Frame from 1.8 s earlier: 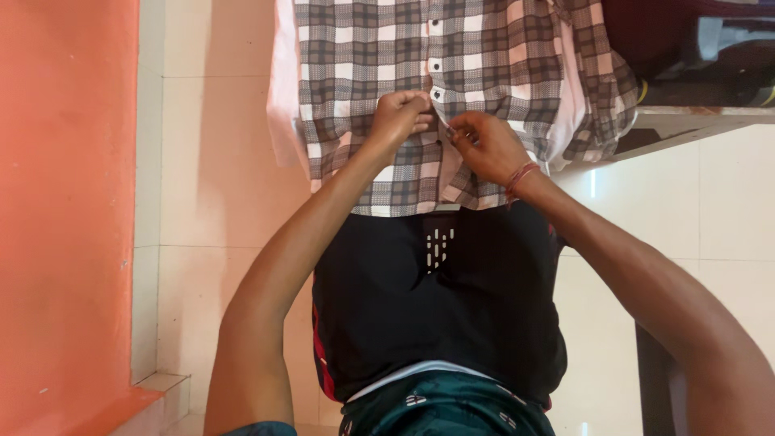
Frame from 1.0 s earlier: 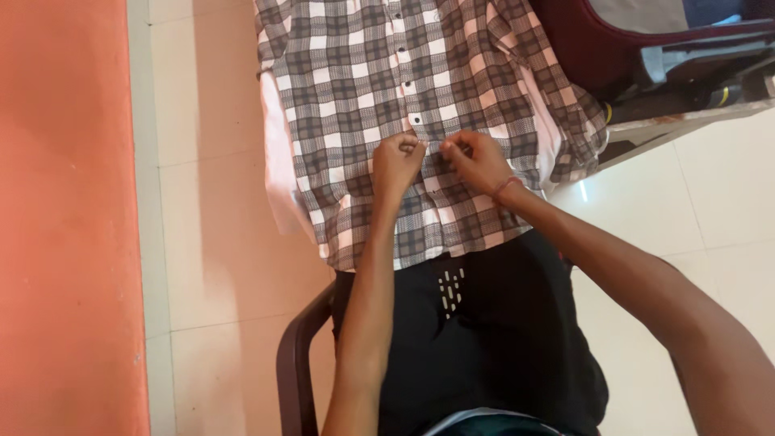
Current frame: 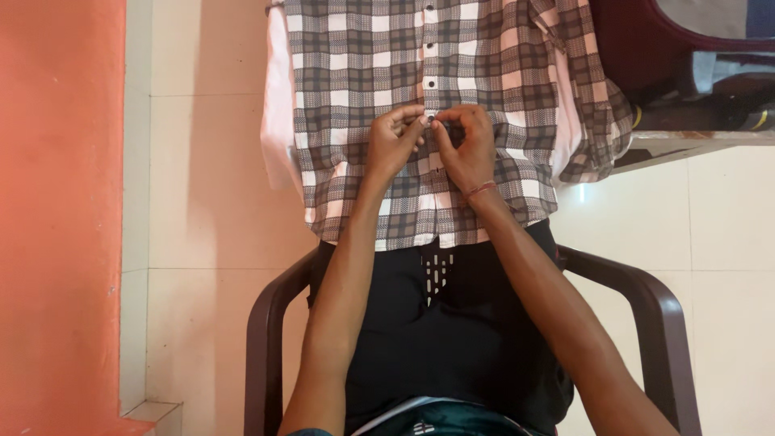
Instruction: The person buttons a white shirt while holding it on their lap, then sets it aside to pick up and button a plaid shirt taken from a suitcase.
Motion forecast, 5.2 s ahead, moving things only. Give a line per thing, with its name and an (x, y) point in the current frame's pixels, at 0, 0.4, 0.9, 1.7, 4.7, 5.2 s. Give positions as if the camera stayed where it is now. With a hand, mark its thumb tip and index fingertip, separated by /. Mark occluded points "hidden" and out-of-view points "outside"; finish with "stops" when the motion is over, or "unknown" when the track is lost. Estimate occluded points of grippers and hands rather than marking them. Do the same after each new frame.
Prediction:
left hand: (426, 119)/(424, 107) (428, 125)/(425, 106) (426, 124)/(423, 107) (424, 121)/(419, 107) (446, 123)/(427, 97) (445, 122)/(429, 96)
right hand: (435, 123)/(441, 118) (436, 122)/(442, 121) (433, 124)/(443, 123) (432, 127)/(438, 121) (676, 427)/outside (606, 374)/(596, 388)

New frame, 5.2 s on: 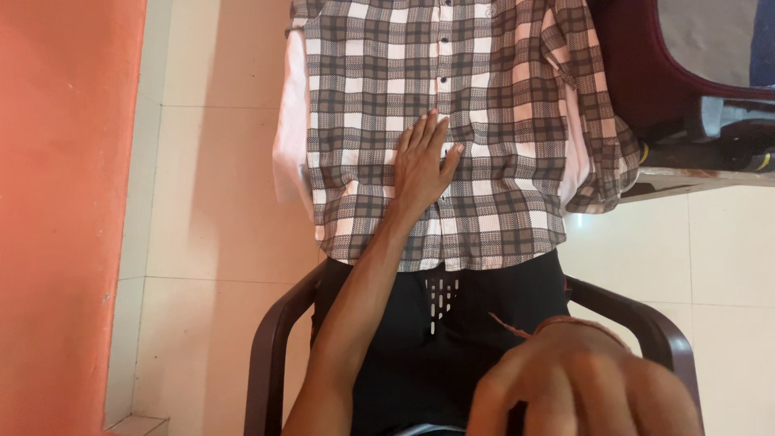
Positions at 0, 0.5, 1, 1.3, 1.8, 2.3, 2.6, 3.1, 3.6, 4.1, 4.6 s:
left hand: (459, 145)/(443, 119) (463, 152)/(447, 127) (441, 139)/(435, 128) (441, 137)/(433, 137) (430, 142)/(433, 144) (435, 143)/(433, 135) (438, 140)/(434, 130) (436, 145)/(440, 136) (443, 146)/(438, 131) (439, 144)/(437, 129) (444, 151)/(444, 132)
right hand: (623, 415)/(612, 429) (413, 140)/(409, 111) (452, 134)/(454, 132) (445, 136)/(451, 135) (440, 141)/(449, 140) (444, 143)/(445, 133) (440, 143)/(445, 129) (443, 145)/(449, 119) (449, 136)/(448, 115) (455, 129)/(454, 117) (446, 130)/(449, 121)

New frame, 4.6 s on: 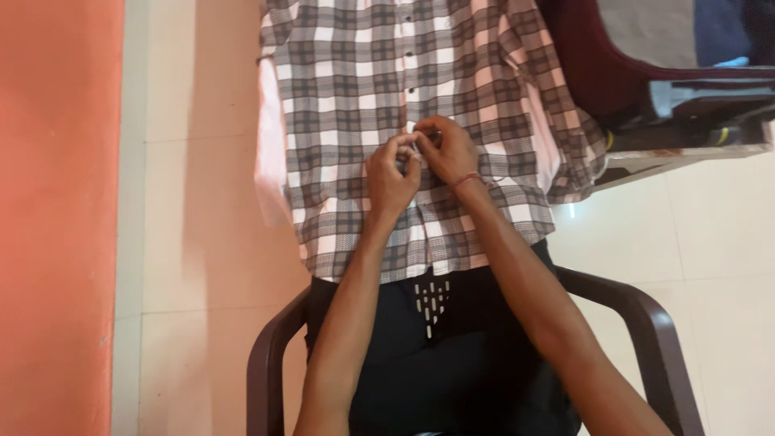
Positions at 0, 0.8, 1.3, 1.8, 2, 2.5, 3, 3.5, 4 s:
left hand: (416, 155)/(415, 137) (410, 129)/(405, 134) stops

